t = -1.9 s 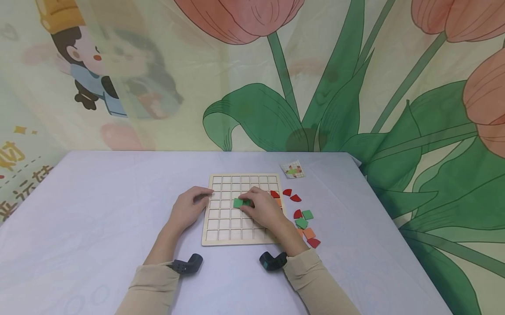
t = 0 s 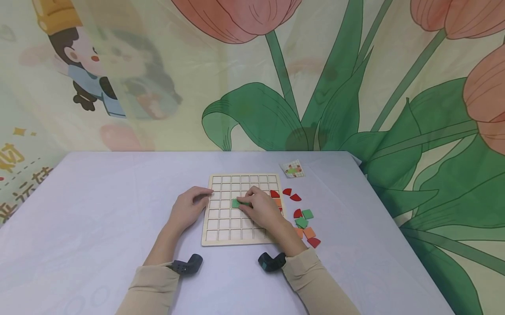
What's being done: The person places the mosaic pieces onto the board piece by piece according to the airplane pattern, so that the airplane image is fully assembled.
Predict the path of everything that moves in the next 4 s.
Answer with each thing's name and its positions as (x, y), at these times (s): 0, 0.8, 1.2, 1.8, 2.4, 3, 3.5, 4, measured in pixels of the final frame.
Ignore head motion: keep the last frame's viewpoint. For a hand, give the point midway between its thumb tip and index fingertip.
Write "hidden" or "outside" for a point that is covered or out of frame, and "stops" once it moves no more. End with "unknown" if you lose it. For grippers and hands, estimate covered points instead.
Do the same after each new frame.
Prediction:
right hand: (236, 203) (236, 203) (239, 203) (239, 205) (260, 192) (295, 200) (300, 211) (302, 213)

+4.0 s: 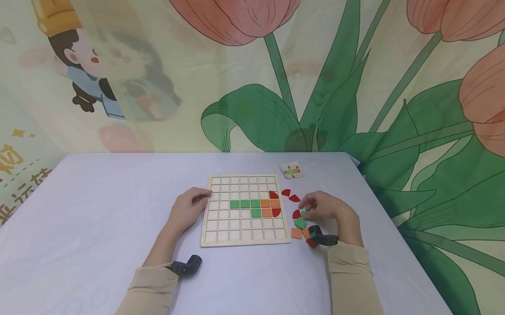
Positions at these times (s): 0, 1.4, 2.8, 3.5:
green square mosaic tile: (305, 214) (303, 198) (257, 200) (251, 204)
right hand: (301, 214) (300, 199) (257, 199) (251, 203)

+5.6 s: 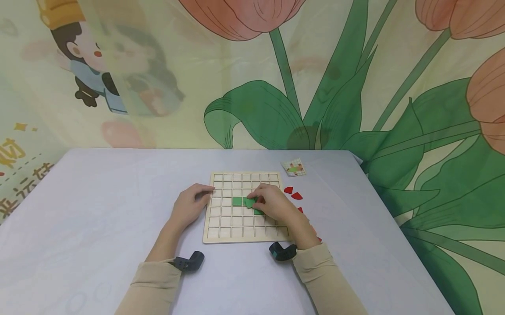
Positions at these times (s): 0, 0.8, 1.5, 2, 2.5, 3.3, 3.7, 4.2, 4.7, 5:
right hand: (248, 203) (247, 207) (246, 212) (246, 211) (246, 210) (289, 209) (295, 215) (297, 213) (294, 213) (291, 213)

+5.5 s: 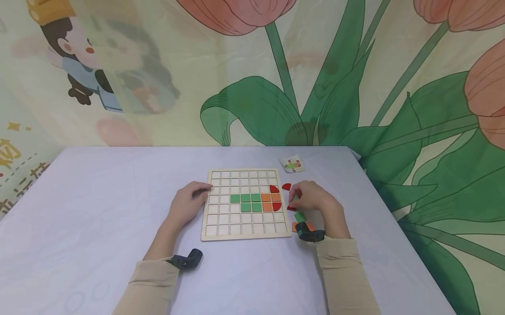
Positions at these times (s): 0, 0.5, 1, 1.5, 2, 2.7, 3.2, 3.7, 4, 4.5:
green square mosaic tile: hidden hidden (272, 188) (257, 195) (252, 196) (248, 198) (239, 201) (236, 206) stops
right hand: (289, 206) (281, 193) (267, 188) (254, 193) (249, 194) (244, 196) (234, 200) (230, 203) stops

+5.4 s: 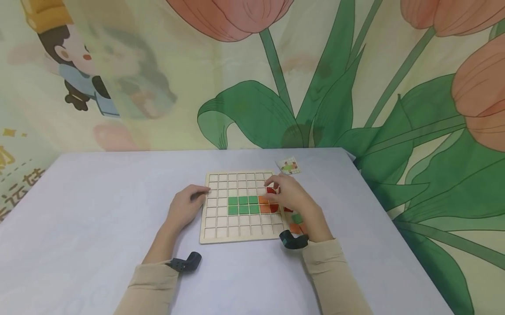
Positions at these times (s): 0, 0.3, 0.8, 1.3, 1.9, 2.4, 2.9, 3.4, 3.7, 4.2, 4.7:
green square mosaic tile: (297, 218) (297, 218) (302, 213) (305, 201) (303, 197) (297, 186) (261, 180) (226, 204) (223, 209) stops
right hand: (262, 193) (287, 196) (300, 200) (302, 204) (300, 198) (297, 184) (261, 181) (226, 203) (222, 208) stops

